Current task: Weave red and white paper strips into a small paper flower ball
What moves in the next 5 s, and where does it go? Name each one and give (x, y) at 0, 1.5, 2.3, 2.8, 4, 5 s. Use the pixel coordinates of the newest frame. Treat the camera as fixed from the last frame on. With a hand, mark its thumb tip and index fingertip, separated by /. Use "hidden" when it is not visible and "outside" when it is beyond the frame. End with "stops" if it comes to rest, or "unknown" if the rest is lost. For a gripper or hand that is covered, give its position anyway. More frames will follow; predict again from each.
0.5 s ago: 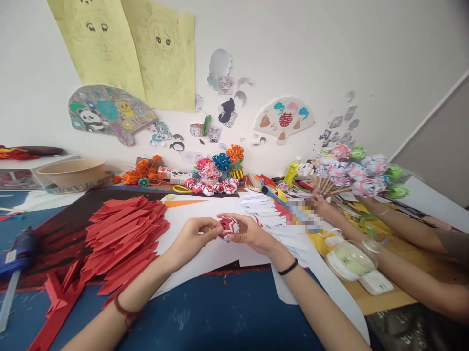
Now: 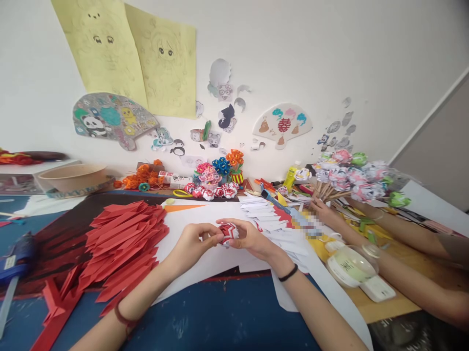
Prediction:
right hand: (227, 244)/(219, 222) (226, 250)/(217, 225) (229, 250)/(216, 228) (228, 251)/(216, 232) (238, 237)/(219, 224) (224, 246)/(222, 217)

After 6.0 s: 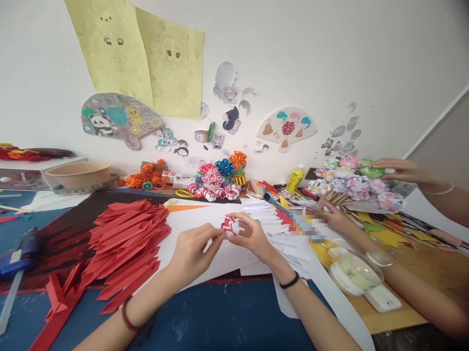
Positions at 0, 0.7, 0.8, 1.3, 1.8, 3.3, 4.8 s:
right hand: (229, 239)/(228, 217) (228, 245)/(226, 221) (228, 245)/(226, 220) (229, 242)/(227, 218) (229, 249)/(225, 223) (233, 248)/(229, 222) (234, 239)/(231, 210)

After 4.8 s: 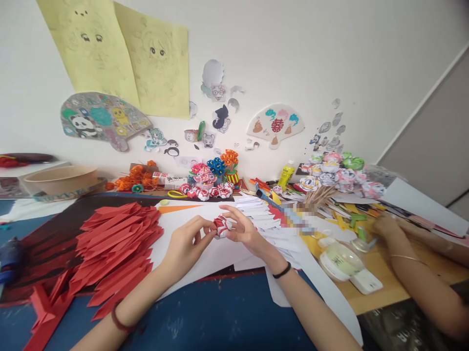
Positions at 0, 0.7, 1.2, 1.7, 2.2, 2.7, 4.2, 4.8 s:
right hand: (225, 235)/(223, 207) (223, 237)/(220, 211) (222, 236)/(220, 211) (219, 237)/(217, 215) (219, 239)/(217, 215) (219, 238)/(216, 215) (222, 237)/(221, 215) (222, 238)/(221, 217)

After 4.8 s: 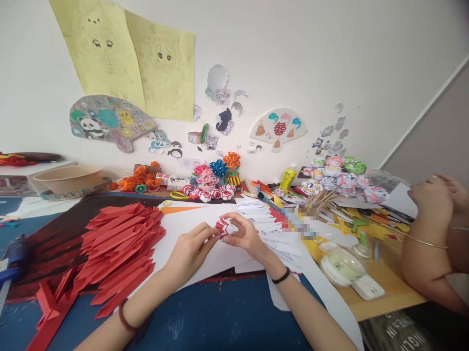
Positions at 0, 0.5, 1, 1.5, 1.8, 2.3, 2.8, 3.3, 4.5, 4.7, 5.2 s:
left hand: (215, 238)/(220, 236) (216, 234)/(219, 235) (216, 238)/(219, 239) (220, 238)/(218, 240) (217, 238)/(216, 244) (213, 233)/(215, 232) (214, 238)/(215, 240) (210, 237)/(211, 240) (218, 236)/(219, 240) (218, 238)/(220, 241) (220, 240)/(220, 246)

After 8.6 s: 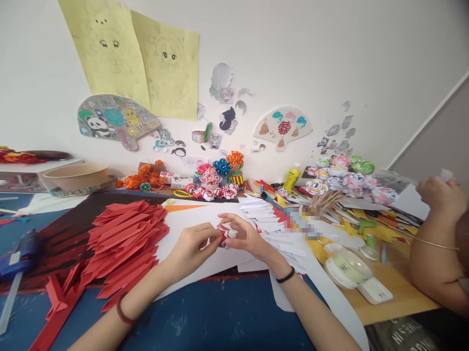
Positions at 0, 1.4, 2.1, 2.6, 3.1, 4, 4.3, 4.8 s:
left hand: (219, 239)/(223, 243) (216, 230)/(216, 233) (215, 232)/(217, 233) (214, 234)/(217, 233) (214, 227)/(215, 230) (214, 230)/(218, 229) (216, 230)/(219, 231) (218, 234)/(221, 233)
right hand: (225, 242)/(220, 217) (229, 233)/(224, 213) (226, 230)/(223, 213) (228, 226)/(225, 212) (228, 228)/(225, 212) (223, 239)/(224, 215) (223, 243)/(222, 216) (224, 245)/(220, 215)

